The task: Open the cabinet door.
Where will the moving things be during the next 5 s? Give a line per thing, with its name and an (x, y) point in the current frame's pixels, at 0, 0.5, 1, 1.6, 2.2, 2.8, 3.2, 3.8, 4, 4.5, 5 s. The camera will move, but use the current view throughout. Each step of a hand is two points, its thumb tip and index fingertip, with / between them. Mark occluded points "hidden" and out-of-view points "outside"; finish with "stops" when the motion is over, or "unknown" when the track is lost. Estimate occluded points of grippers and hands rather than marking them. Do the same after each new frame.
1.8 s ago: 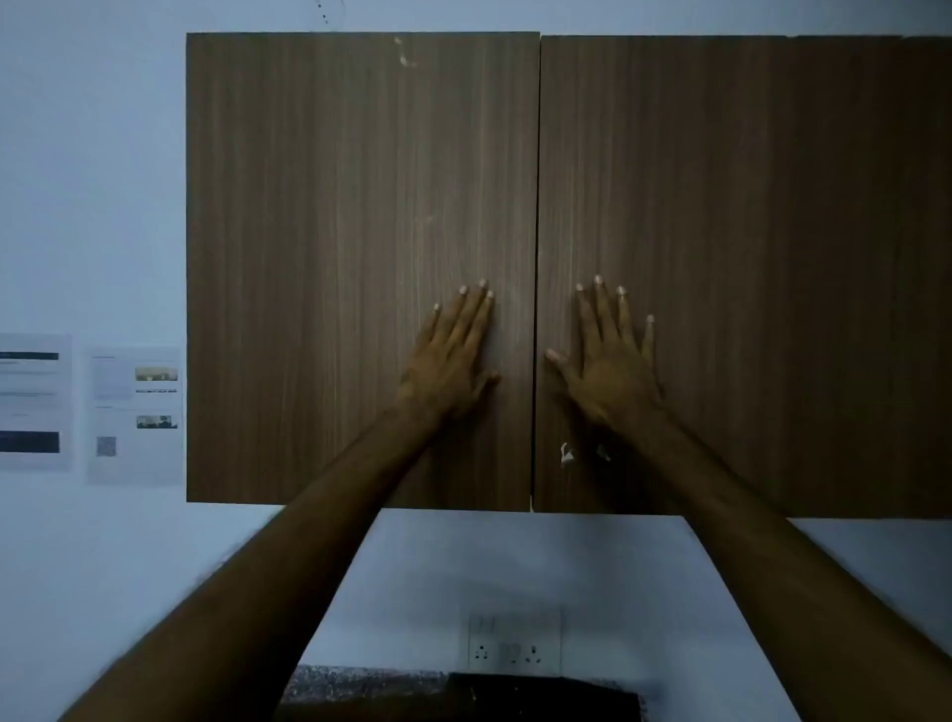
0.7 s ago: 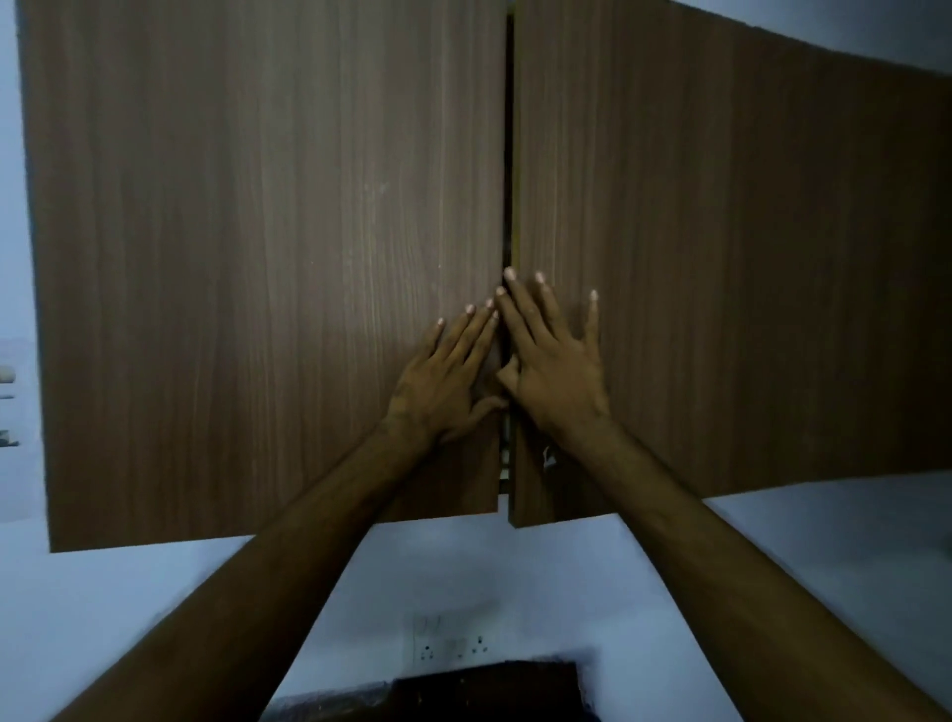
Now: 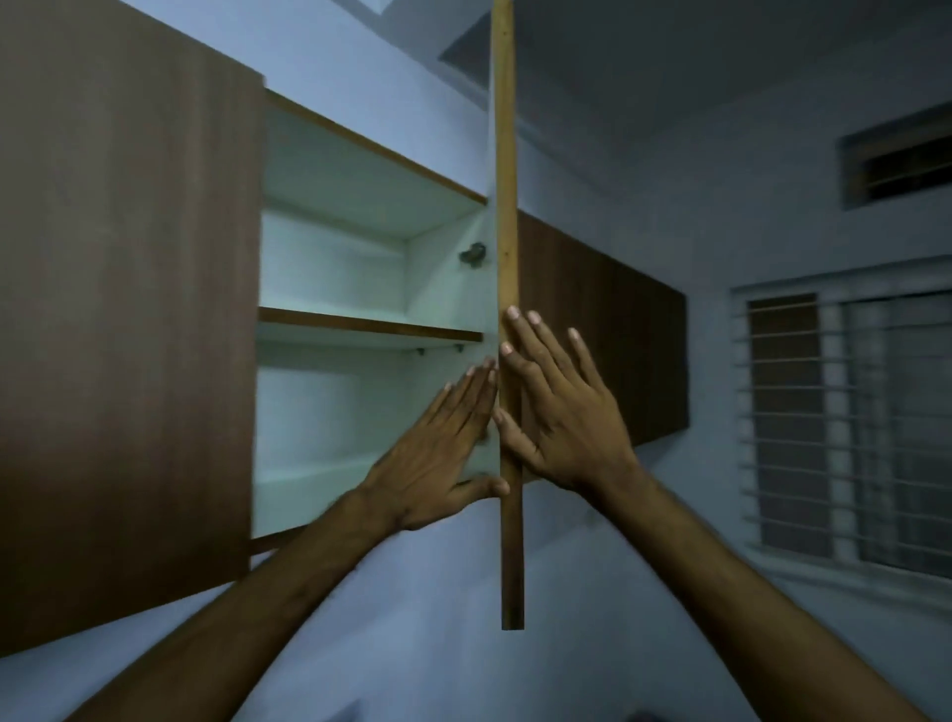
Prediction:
wooden cabinet door with white inside: (506, 305) (597, 328) (606, 334) (610, 333) (567, 334) (567, 334) (567, 334) (567, 334) (567, 334) (567, 334) hidden
wooden cabinet door with white inside: (126, 320) (126, 320) (126, 320) (126, 320) (126, 320) (126, 320) outside outside outside hidden hidden
left hand: (514, 479)/(492, 374) (697, 463)/(670, 371) (681, 466)/(664, 391) (680, 467)/(663, 392) (555, 452)/(551, 376) (226, 413)/(262, 332) (216, 407)/(275, 328) (228, 399)/(283, 312) (200, 410)/(286, 279) unknown
right hand: (494, 402)/(503, 334) (687, 401)/(687, 346) (662, 430)/(690, 375) (663, 430)/(691, 378) (566, 425)/(599, 368) (189, 409)/(262, 348) (171, 405)/(260, 349) (209, 419)/(287, 354) (205, 424)/(282, 335) unknown

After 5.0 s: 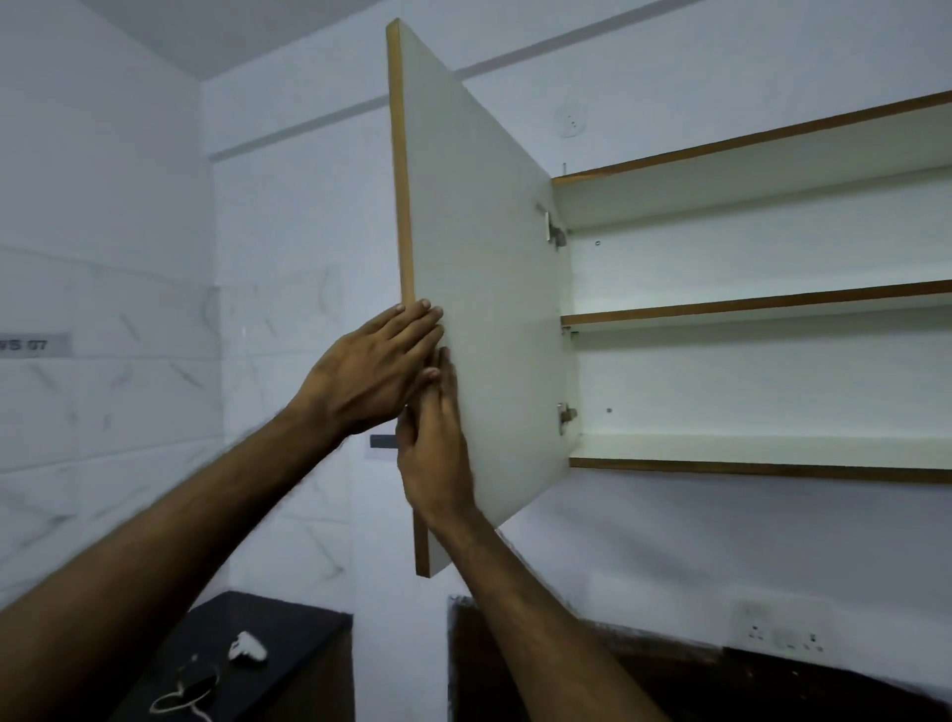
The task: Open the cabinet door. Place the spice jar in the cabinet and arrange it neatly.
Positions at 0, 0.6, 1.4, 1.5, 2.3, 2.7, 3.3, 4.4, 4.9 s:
wooden cabinet door with white inside: (479, 305) (497, 351) (456, 362) stops
steel-lidded jar of cloves: hidden outside outside outside (638, 558) (649, 433) (646, 420) (627, 421) (627, 421)
left hand: (443, 362)/(437, 320) (491, 439)/(474, 380) outside outside (640, 579)/(622, 511) (650, 430)/(630, 409) (638, 425)/(632, 402) (632, 425)/(612, 414) outside
right hand: (401, 402)/(434, 350) (458, 495)/(480, 434) outside outside (633, 563)/(620, 535) (638, 399)/(631, 388) (631, 414)/(646, 398) (627, 402)/(631, 380) outside/(630, 676)

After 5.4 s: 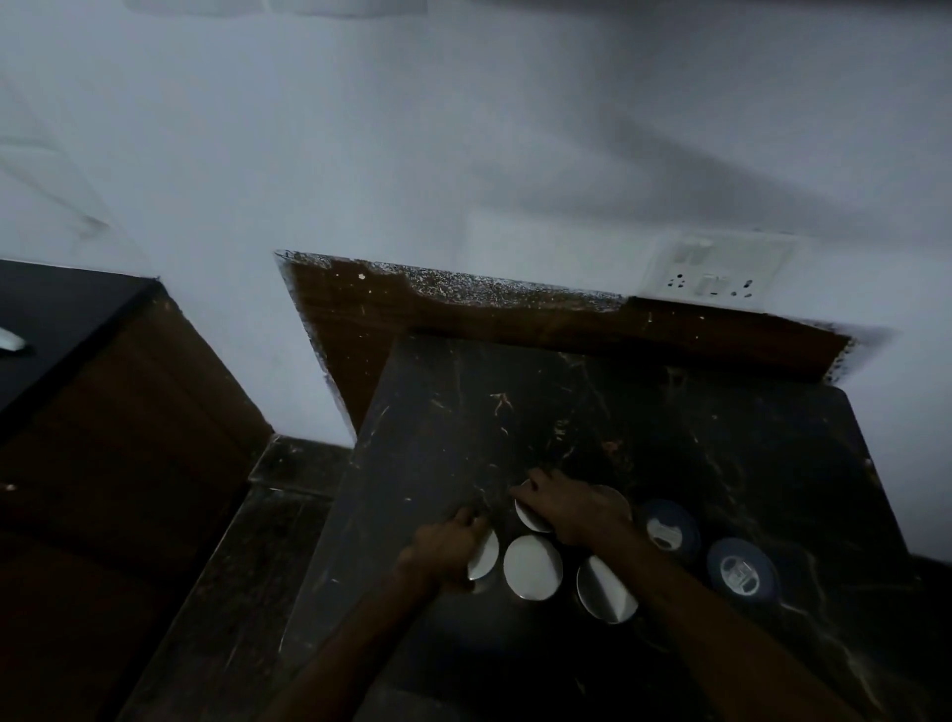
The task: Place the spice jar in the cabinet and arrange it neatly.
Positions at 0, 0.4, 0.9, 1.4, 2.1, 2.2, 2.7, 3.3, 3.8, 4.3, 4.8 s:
steel-lidded jar of green fennel: (479, 555) (495, 376) outside outside outside outside outside outside outside outside outside
steel-lidded jar of black pepper: (534, 509) (566, 361) outside outside outside outside outside outside outside outside outside
left hand: (469, 583)/(483, 514) (515, 403)/(506, 317) outside outside outside outside outside outside outside outside (625, 235)/(647, 180)
right hand: (558, 527)/(513, 482) (577, 396)/(547, 301) outside outside outside outside outside outside outside outside (659, 172)/(683, 74)

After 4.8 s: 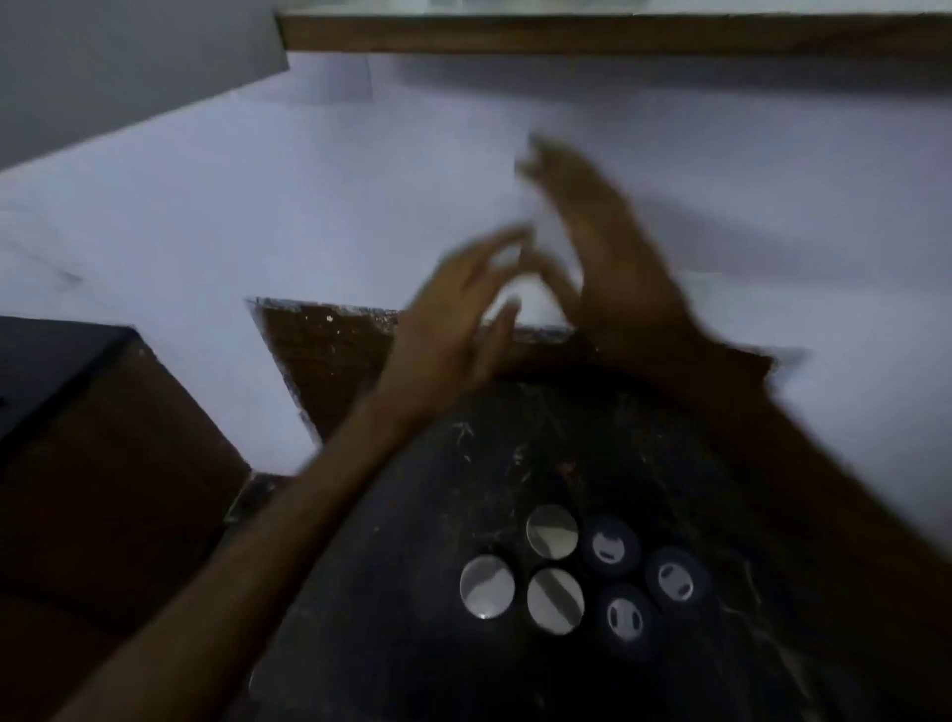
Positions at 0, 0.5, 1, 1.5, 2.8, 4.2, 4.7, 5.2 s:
steel-lidded jar of red chilli powder: (486, 588) (491, 591) (517, 396) outside outside outside outside outside
steel-lidded jar of cinnamon sticks: (552, 533) (538, 533) (622, 405) outside outside outside outside outside
left hand: (510, 304)/(523, 261) (489, 597)/(500, 548) (543, 386)/(543, 293) outside outside outside outside (588, 485)/(613, 423)
right hand: (533, 254)/(544, 182) (520, 556)/(535, 506) (591, 362)/(606, 332) outside outside outside outside (624, 496)/(617, 428)

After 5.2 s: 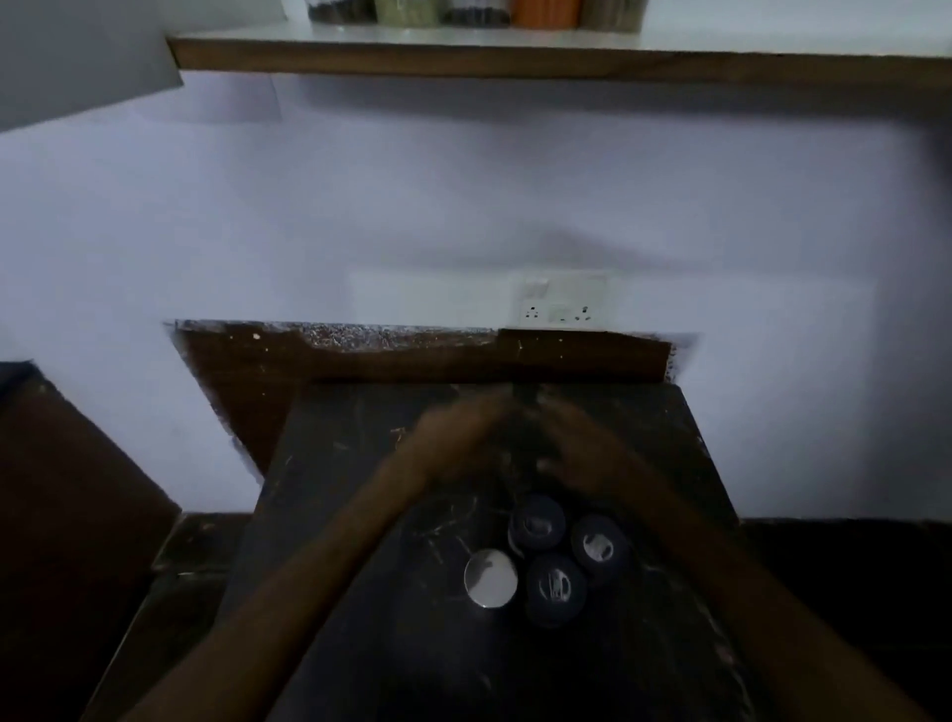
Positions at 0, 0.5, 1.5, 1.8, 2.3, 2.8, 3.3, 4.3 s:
steel-lidded jar of brown spice: (491, 579) (501, 580) outside outside outside outside outside outside
grey-lidded jar of black pepper: (537, 525) (526, 529) outside outside outside outside outside outside
left hand: (500, 451)/(519, 395) (498, 606)/(500, 538) outside outside outside outside outside outside
right hand: (538, 463)/(529, 404) (514, 549)/(514, 496) outside outside outside outside outside outside

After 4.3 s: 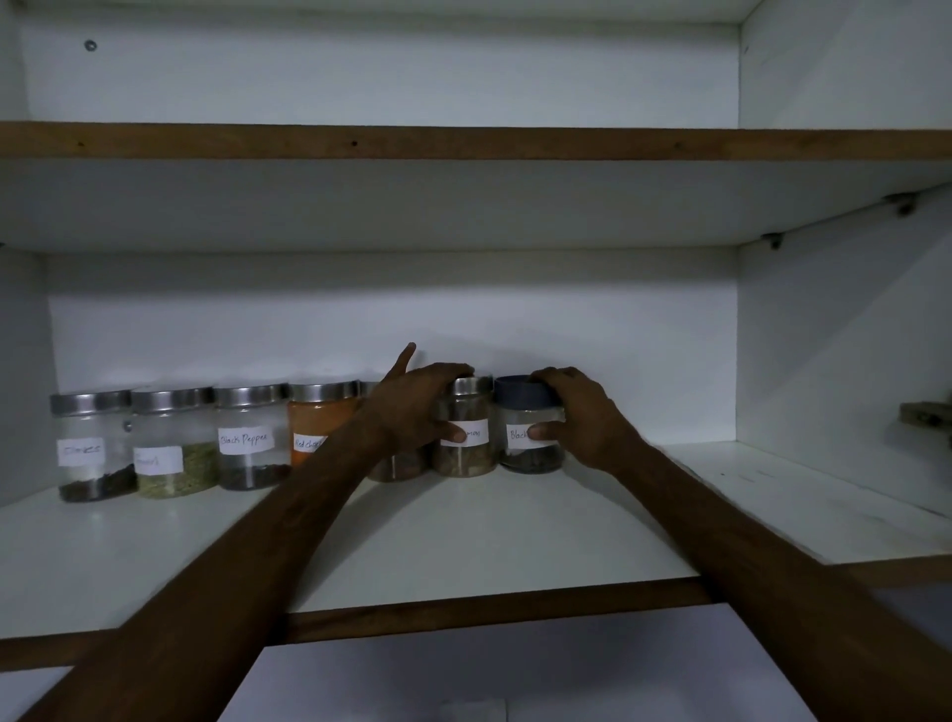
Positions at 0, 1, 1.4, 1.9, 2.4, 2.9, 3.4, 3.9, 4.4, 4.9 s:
grey-lidded jar of black pepper: (530, 424) hidden hidden (516, 406) (516, 406) (516, 406) (541, 441) (532, 431) stops
grey-lidded jar of tan powder: outside outside outside outside (657, 516) (637, 442) (602, 421) stops
left hand: (467, 427)/(469, 365) outside outside outside (660, 569)/(627, 391) (598, 444)/(629, 376) (560, 428)/(566, 383) (556, 430)/(556, 367) outside outside
right hand: (529, 439)/(529, 387) outside outside outside (620, 519)/(672, 391) (666, 437)/(659, 388) (593, 421)/(610, 396) (597, 418)/(604, 362) outside outside

